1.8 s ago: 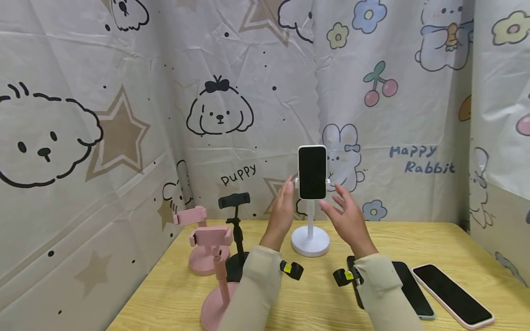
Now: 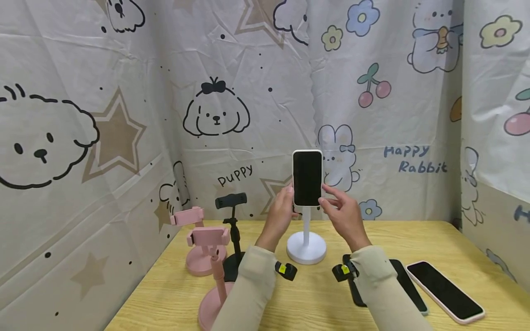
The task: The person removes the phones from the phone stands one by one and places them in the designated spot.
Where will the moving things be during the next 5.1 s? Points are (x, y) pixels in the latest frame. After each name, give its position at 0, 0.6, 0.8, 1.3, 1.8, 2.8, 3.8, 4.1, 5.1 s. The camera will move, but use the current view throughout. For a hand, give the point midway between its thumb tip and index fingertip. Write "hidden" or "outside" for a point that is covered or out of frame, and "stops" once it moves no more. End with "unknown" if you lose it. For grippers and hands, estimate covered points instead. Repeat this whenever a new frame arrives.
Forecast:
phone in white case: (307, 178) (306, 188) (307, 190) (307, 199) (308, 204) (310, 219) stops
white phone stand: (306, 226) (306, 238) (305, 241) (305, 247) (307, 254) (307, 275) stops
left hand: (287, 183) (287, 197) (286, 201) (286, 210) (285, 215) (284, 229) stops
right hand: (313, 191) (314, 201) (316, 204) (318, 213) (320, 218) (324, 233) (310, 213) (311, 208) (313, 207)

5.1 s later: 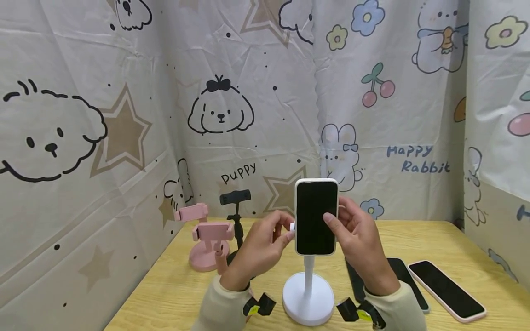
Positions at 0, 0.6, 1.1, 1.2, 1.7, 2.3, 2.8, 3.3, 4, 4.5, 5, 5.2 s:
phone in white case: (316, 217) (320, 219) (311, 225) (310, 227) (304, 238) (312, 235) (334, 225) (341, 226) (367, 264) (382, 306) (381, 319) (382, 321)
white phone stand: (309, 270) (309, 271) (310, 272) (310, 273) (311, 275) (309, 277) (307, 257) (306, 251) (305, 241) (307, 236) stops
left hand: (288, 228) (289, 229) (287, 230) (287, 229) (288, 228) (286, 225) (286, 220) (284, 214) (286, 206) (287, 202) stops
right hand: (317, 204) (320, 206) (312, 213) (310, 215) (304, 229) (313, 224) (332, 212) (337, 212) (362, 247) (378, 283) (378, 300) (380, 303)

